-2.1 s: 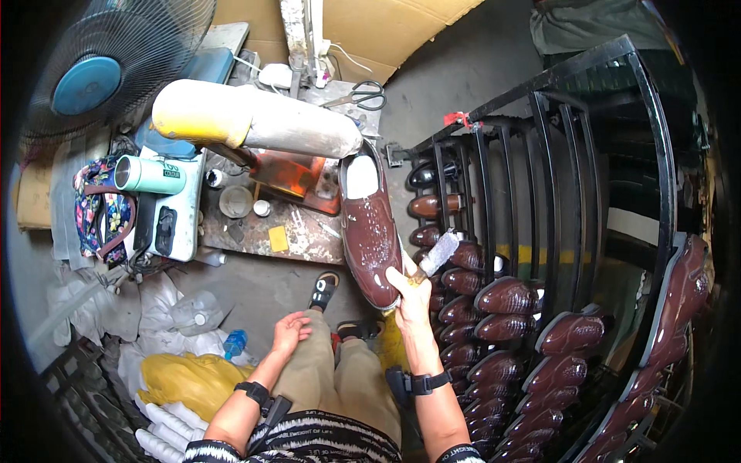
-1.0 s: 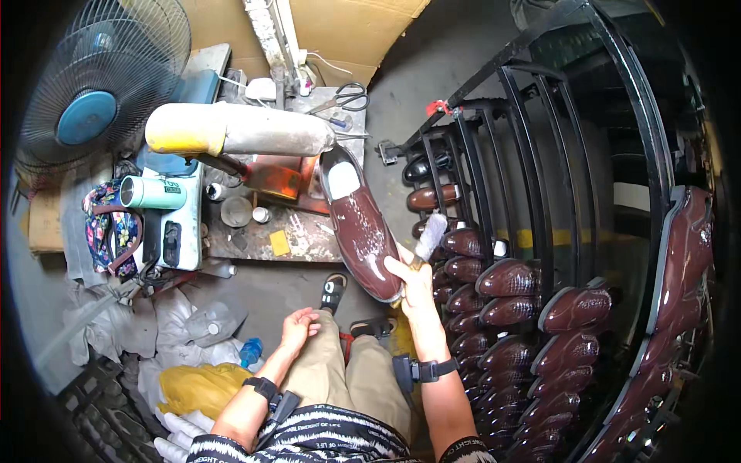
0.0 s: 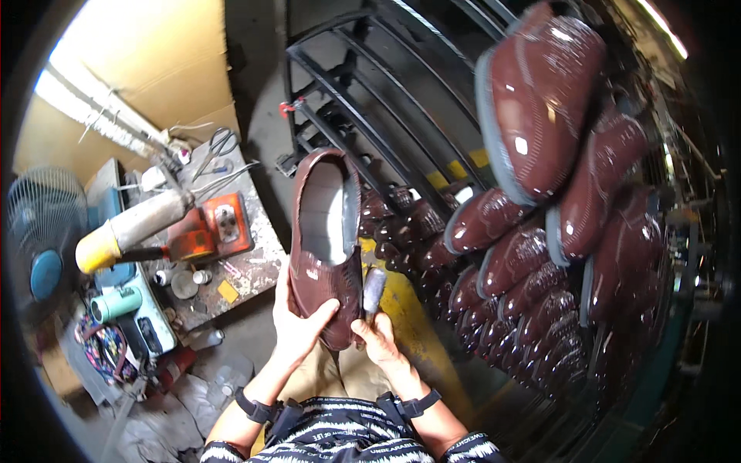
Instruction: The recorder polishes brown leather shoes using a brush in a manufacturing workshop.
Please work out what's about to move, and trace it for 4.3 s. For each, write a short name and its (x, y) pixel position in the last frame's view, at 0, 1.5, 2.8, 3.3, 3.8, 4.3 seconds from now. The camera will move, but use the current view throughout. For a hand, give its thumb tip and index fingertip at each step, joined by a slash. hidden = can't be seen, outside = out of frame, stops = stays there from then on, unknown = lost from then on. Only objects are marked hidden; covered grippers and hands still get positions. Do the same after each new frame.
glossy brown leather shoe: (325, 249) (426, 145) stops
glossy brown leather shoe: (486, 220) (399, 293) (250, 231) (244, 229) (250, 226) (230, 217)
polishing brush with wooden handle: (372, 299) (442, 332) (324, 226) (320, 226) (319, 221) (286, 199)
left hand: (338, 305)/(294, 258) (365, 336)/(352, 322) (276, 347)/(276, 339) (267, 342)/(268, 336) (267, 342)/(269, 336) (264, 348)/(267, 342)
right hand: (349, 323)/(348, 316) (412, 334)/(413, 342) (290, 250)/(296, 235) (285, 249)/(291, 228) (286, 250)/(298, 220) (262, 234)/(269, 203)

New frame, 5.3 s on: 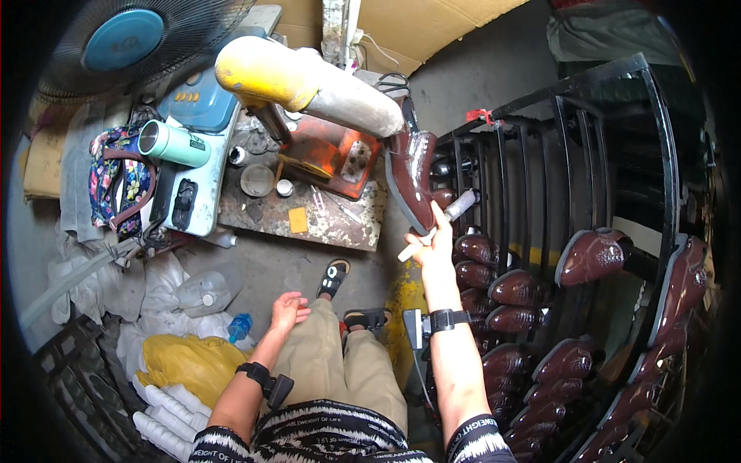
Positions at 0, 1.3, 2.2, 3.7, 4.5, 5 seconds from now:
glossy brown leather shoe: (411, 171) (501, 322) (298, 302) (359, 299) (497, 346) (574, 321)
polishing brush with wooden handle: (454, 211) (476, 381) (281, 216) (390, 306) (532, 373) (489, 399)
left hand: (296, 299)/(299, 294) (465, 390)/(467, 323) (307, 329)/(283, 315) (344, 338)/(324, 300) (447, 383)/(453, 330) (557, 322)/(577, 289)
right hand: (434, 205)/(429, 208) (460, 383)/(451, 360) (279, 212)/(276, 196) (422, 336)/(418, 323) (509, 401)/(519, 391) (467, 423)/(476, 416)

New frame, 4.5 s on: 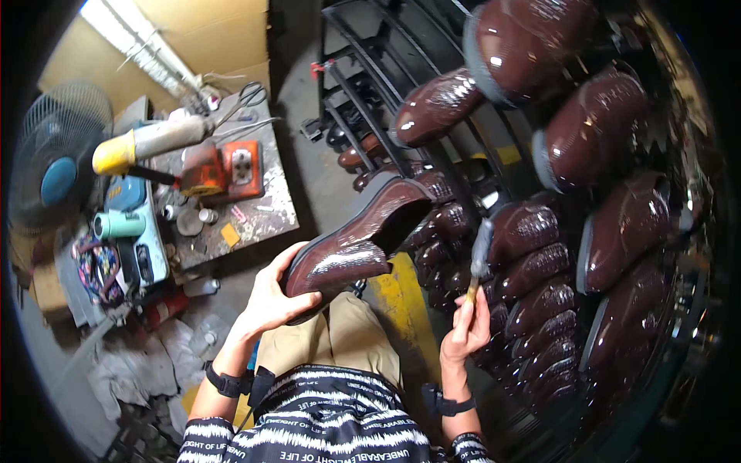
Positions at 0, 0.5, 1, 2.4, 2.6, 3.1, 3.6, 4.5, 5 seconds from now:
glossy brown leather shoe: (438, 106) (438, 106) (420, 117) (435, 122) stops
glossy brown leather shoe: (353, 241) (474, 176) (473, 170) stops
glossy brown leather shoe: (521, 231) (521, 231) (521, 231) (477, 241) (475, 269) (382, 281) (304, 256) (330, 230) (308, 194)
polishing brush with wooden handle: (478, 262) (454, 312) (456, 159) (466, 344) (469, 347) (433, 311) (395, 305) hidden hidden
left hand: (320, 297)/(310, 246) (461, 189)/(459, 143) (401, 116)/(397, 130) (506, 232)/(515, 214) (488, 246)/(493, 227) (350, 316)/(336, 304) (292, 273)/(277, 265) (321, 240)/(313, 238) (301, 209)/(291, 199)
right hand: (466, 305)/(475, 289) (438, 348)/(449, 337) (455, 199)/(462, 186) (446, 375)/(444, 361) (447, 373)/(446, 361) (412, 331)/(415, 329) (376, 316)/(378, 318) (373, 346)/(375, 349) (376, 291)/(377, 294)

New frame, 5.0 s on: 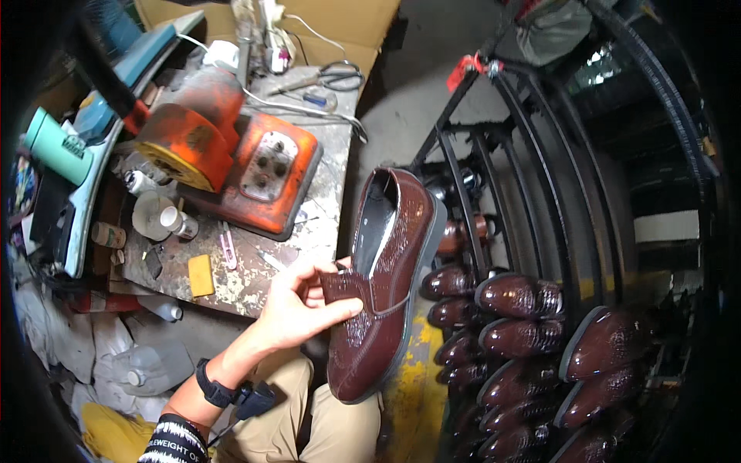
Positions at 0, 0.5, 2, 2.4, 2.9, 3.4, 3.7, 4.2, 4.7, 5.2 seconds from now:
glossy brown leather shoe: (382, 284) (285, 227) outside outside (276, 455) (299, 443) (324, 441) (325, 444) (327, 442) (324, 458)
polishing brush with wooden handle: hidden (463, 439) outside outside outside (342, 451) (363, 452) outside (338, 458) outside
left hand: (354, 308)/(340, 277) (264, 181)/(256, 147) (339, 462)/(325, 445) (272, 448)/(265, 430) (266, 430)/(254, 417) (295, 423)/(282, 413) (321, 424)/(311, 416) (324, 428)/(311, 418) (323, 426)/(310, 417) (313, 440)/(300, 434)
right hand: (397, 436)/(395, 437) (423, 437)/(421, 435) outside outside outside outside outside outside outside outside

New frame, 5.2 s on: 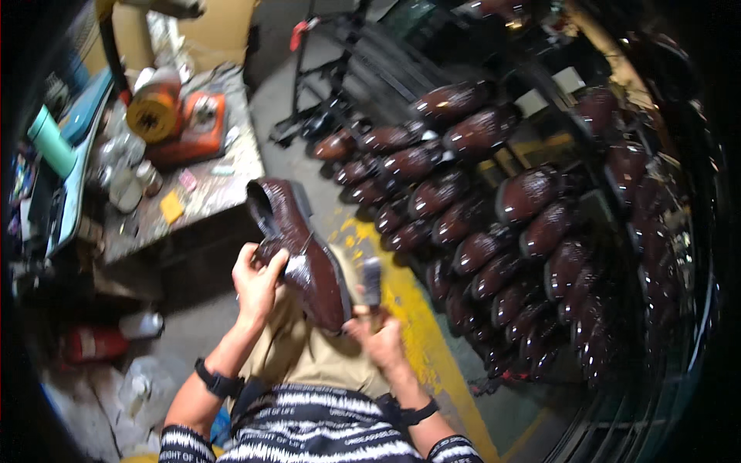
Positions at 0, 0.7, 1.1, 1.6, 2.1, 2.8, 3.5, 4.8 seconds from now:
glossy brown leather shoe: (299, 255) (566, 58) (545, 48) stops
glossy brown leather shoe: (596, 112) (596, 112) (598, 113) (602, 150) (405, 180) (258, 120) (226, 60) (234, 73)
polishing brush with wooden handle: (372, 289) (610, 107) (623, 157) (615, 272) (483, 260) (332, 128) (282, 61) (303, 69)
left hand: (285, 251)/(274, 253) (294, 293)/(300, 292) (289, 295)/(295, 294) (288, 293)/(294, 292) (293, 293)/(298, 290) (280, 302)/(286, 298) stops
right hand: (346, 320)/(361, 292) (560, 86)/(563, 97) (594, 130)/(591, 149) (593, 228)/(586, 206) (437, 265)/(407, 254) (300, 145)/(279, 154) (258, 72)/(237, 79) (247, 103)/(270, 85)

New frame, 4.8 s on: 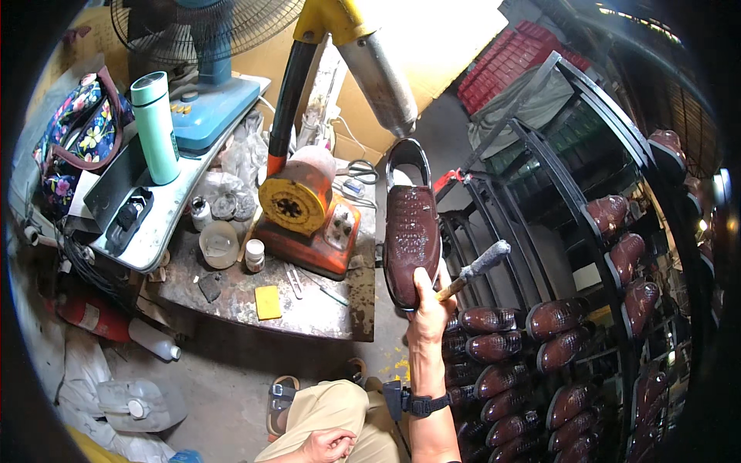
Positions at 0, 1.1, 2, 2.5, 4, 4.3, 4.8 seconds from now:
glossy brown leather shoe: (410, 226) (408, 183) (412, 306) (407, 387) (648, 346) stops
glossy brown leather shoe: (647, 396) (647, 396) (647, 396) (647, 396) (647, 392) (639, 427) (514, 381)
polishing brush with wooden handle: (476, 267) (440, 199) (483, 350) (470, 433) (652, 423) outside (531, 453)
left hand: (348, 439)/(355, 436) (346, 438)/(353, 436) (339, 435)/(345, 435) (383, 439)/(379, 413) (330, 414)/(330, 420) (332, 417)/(331, 423) (333, 421)/(334, 428)
right hand: (414, 273)/(434, 255) (404, 213)/(446, 197) (440, 353)/(426, 352) (419, 437)/(419, 411) (648, 402)/(636, 403) outside/(592, 451) (503, 447)/(486, 434)

